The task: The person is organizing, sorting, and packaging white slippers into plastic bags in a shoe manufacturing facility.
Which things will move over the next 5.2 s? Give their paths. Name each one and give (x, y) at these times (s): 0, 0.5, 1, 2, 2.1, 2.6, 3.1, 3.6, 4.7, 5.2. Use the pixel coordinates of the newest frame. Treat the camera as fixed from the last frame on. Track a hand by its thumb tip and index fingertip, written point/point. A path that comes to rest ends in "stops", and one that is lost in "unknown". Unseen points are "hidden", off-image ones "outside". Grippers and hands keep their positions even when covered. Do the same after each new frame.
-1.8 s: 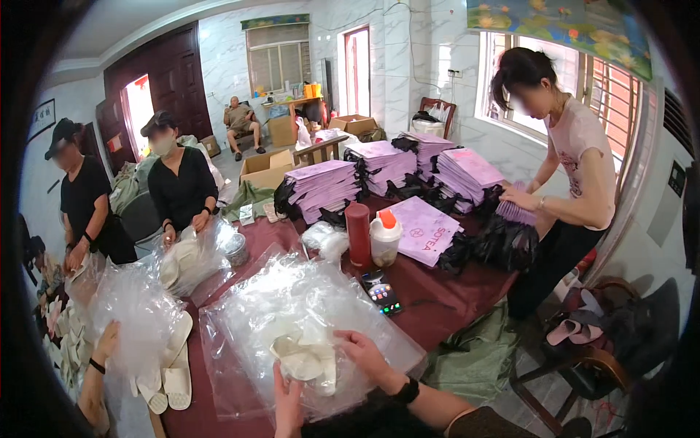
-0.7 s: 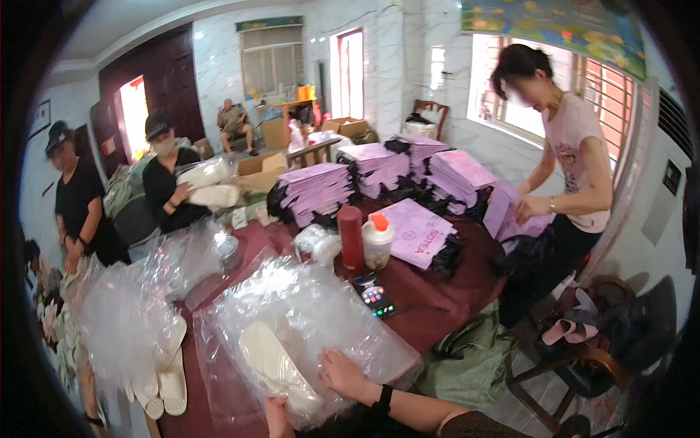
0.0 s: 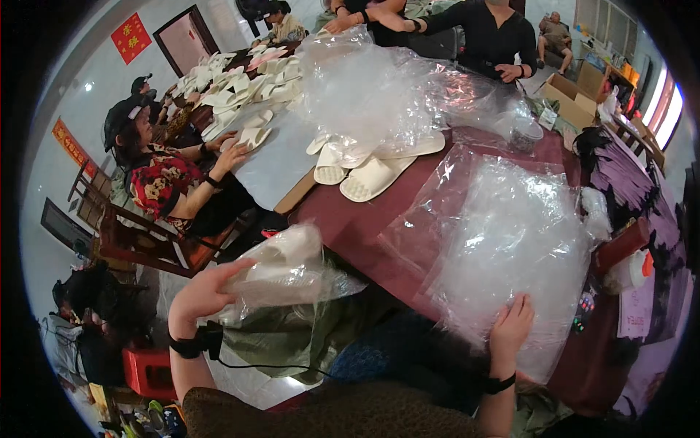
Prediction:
bagged pair of white slippers: (279, 269) (289, 304) hidden hidden hidden hidden hidden hidden hidden hidden
green woven sack: (287, 328) (287, 328) (287, 328) (295, 306) (299, 306) (303, 291) stops
bunch of clear plastic bags: (366, 101) (366, 101) (366, 101) (366, 101) (366, 101) (366, 101) (366, 101) (377, 106) (375, 132) (533, 233)
left hand: (234, 301)/(255, 262) (293, 304)/(300, 292) (341, 330)/(331, 306) (349, 363)/(356, 353) (371, 359)/(353, 363) (410, 216)/(384, 181) (378, 112)/(323, 103) (349, 114)/(317, 113) (324, 129)/(319, 128) (488, 209)/(499, 192)

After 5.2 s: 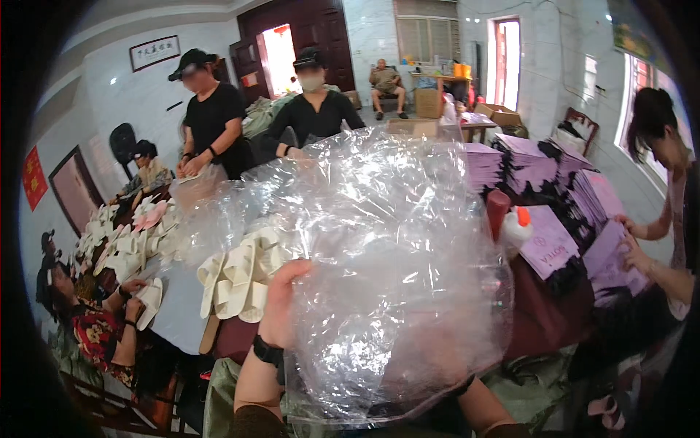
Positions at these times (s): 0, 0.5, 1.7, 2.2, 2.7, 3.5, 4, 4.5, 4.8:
bunch of clear plastic bags: (392, 274) (405, 306) (398, 290) (404, 300) stops
clear plastic bag: (213, 224) (213, 224) (213, 224) (213, 224) (231, 223) (298, 189) (402, 276) (392, 289) (401, 291)
left hand: (321, 284)/(324, 269) (360, 316)/(355, 312) (357, 307)/(332, 291) (191, 249)/(190, 255) (202, 257)/(206, 267) (256, 206)/(257, 198) (360, 330)/(357, 325) (363, 324)/(365, 320) (360, 335)/(358, 331)
right hand: (427, 340)/(431, 322) (473, 310)/(455, 306) (401, 337)/(401, 311) (402, 344)/(402, 318) (410, 344)/(405, 316) (402, 343)/(403, 317) (390, 347)/(388, 337) (399, 331)/(400, 308) (403, 321)/(406, 302)

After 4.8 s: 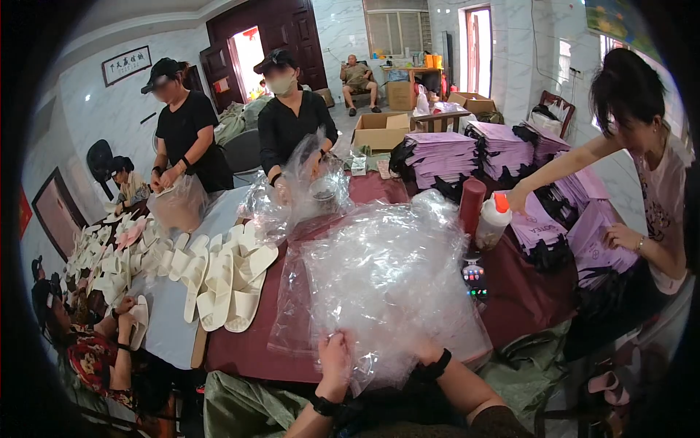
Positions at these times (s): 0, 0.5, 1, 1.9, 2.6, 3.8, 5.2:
clear plastic bag: hidden (294, 229) (294, 229) (283, 187) (371, 264) (375, 286) (384, 290)
left hand: (346, 335)/(343, 331) (353, 347)/(351, 343) (320, 294)/(299, 268) (292, 293)/(304, 281) (347, 302)/(346, 281) (341, 318)/(365, 297) (201, 300)/(189, 285)
right hand: (387, 318)/(388, 298) (401, 313)/(397, 291) (379, 330)/(373, 298) (376, 328)/(371, 298) (371, 323)/(371, 295) (431, 350)/(427, 338) (373, 328)/(384, 280)

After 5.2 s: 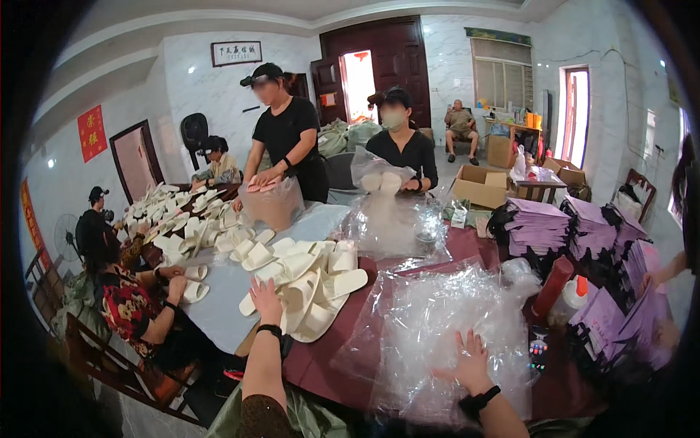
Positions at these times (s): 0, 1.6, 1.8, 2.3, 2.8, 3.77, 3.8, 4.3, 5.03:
white slipper: (266, 287) (427, 333) (427, 333) (424, 334) (456, 331) (453, 340) (453, 339) (476, 326) (440, 424)
white slipper: hidden (472, 332) (474, 336) (472, 336) (498, 332) (492, 323) (491, 322) (507, 316) (474, 394)
left hand: (274, 296)/(268, 279) (465, 383)/(465, 354) (463, 390)/(465, 364) (421, 358)/(403, 339) (439, 346)/(437, 338) (442, 358)/(432, 359) (443, 359)/(433, 359) (444, 392)/(447, 359) (435, 383)/(439, 350)
right hand: (433, 375)/(460, 334) (459, 379)/(467, 352) (479, 371)/(488, 358) (441, 357)/(461, 335) (453, 365)/(472, 343) (463, 345)/(477, 329) (463, 344)/(477, 328) (494, 330)/(494, 334) (466, 419)/(465, 408)

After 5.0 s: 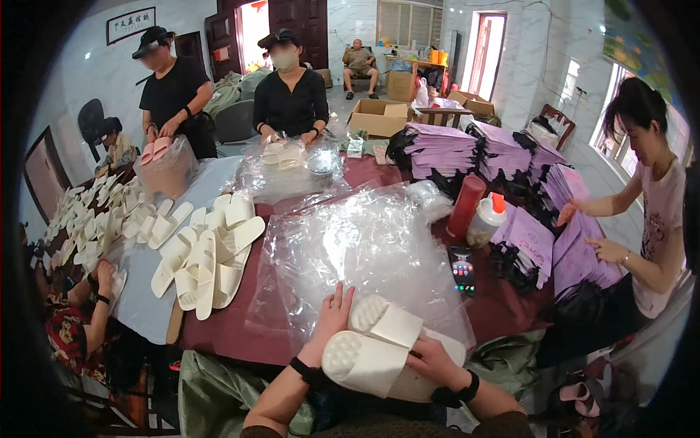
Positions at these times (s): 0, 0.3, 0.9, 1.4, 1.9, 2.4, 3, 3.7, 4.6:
clear plastic bag: (363, 266) (363, 266) (371, 273) (372, 280) (377, 284) (368, 291) (374, 294) (348, 285) (344, 298)
white slipper: (377, 367) (415, 355) (393, 376) (399, 349) (382, 350) (367, 313) (365, 296) (335, 294) (326, 309)
white slipper: (402, 328) (448, 327) (425, 341) (436, 326) (427, 325) (409, 300) (404, 282) (361, 277) (363, 309)
left hand: (360, 323)/(353, 288) (358, 344)/(359, 300) (353, 314)/(358, 299) (361, 328)/(370, 303) (391, 334)/(394, 306) (415, 353)/(425, 327) (402, 399)/(418, 368) (351, 342)/(347, 322) (322, 329)/(336, 323)
right hand: (404, 356)/(399, 345) (436, 349)/(436, 341) (417, 366)/(414, 360) (422, 346)/(425, 340) (405, 349)/(408, 344) (390, 338)/(395, 324) (385, 311)/(387, 297) (357, 324)/(345, 312) (390, 359)/(386, 336)

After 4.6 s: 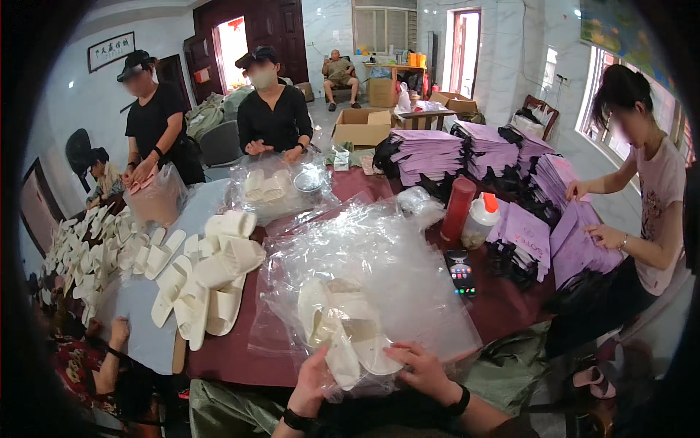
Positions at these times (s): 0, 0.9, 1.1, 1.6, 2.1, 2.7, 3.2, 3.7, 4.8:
clear plastic bag: (341, 323) (156, 390) (199, 434) (248, 422) hidden hidden hidden hidden hidden
white slipper: (326, 331) (146, 395) (195, 437) (245, 426) hidden hidden hidden hidden hidden
white slipper: (363, 326) (164, 367) (198, 414) (256, 416) hidden hidden hidden hidden hidden
white slipper: (197, 301) (197, 301) (197, 301) (197, 301) (197, 301) (195, 311) (151, 271) (300, 255) (338, 286)
white slipper: hidden hidden hidden hidden hidden hidden (133, 265) (271, 247) (390, 282)
left hand: (324, 351)/(338, 342) (193, 436)/(179, 419) outside outside/(238, 421) outside (200, 337)/(195, 333) (156, 314)/(160, 304) (291, 333)/(283, 308) (373, 352)/(356, 321)
right hand: (396, 372)/(389, 350) (398, 332)/(398, 311) (395, 333)/(395, 311) (399, 332)/(400, 310) (397, 333)/(398, 311) (393, 334)/(395, 312) (397, 336)/(400, 315) (391, 334)/(395, 313) (401, 317)/(408, 302)

